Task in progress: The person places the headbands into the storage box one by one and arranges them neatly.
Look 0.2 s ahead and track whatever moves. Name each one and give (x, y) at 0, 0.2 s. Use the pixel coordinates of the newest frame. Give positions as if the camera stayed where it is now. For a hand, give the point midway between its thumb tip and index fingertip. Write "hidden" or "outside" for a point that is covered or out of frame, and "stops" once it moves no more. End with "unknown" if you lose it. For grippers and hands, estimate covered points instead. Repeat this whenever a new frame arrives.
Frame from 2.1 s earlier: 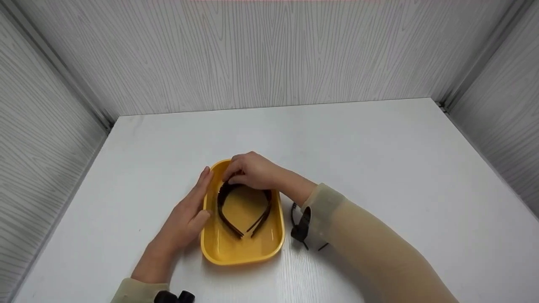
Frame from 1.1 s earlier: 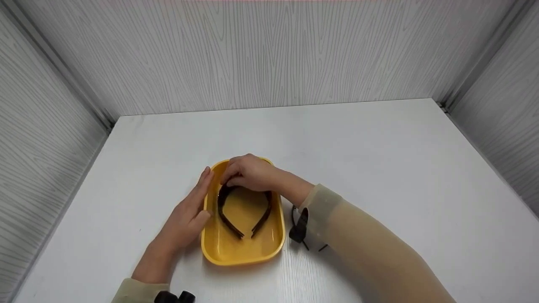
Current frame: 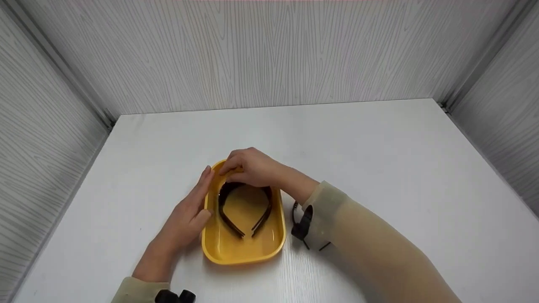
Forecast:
right hand: (219, 173) (224, 163)

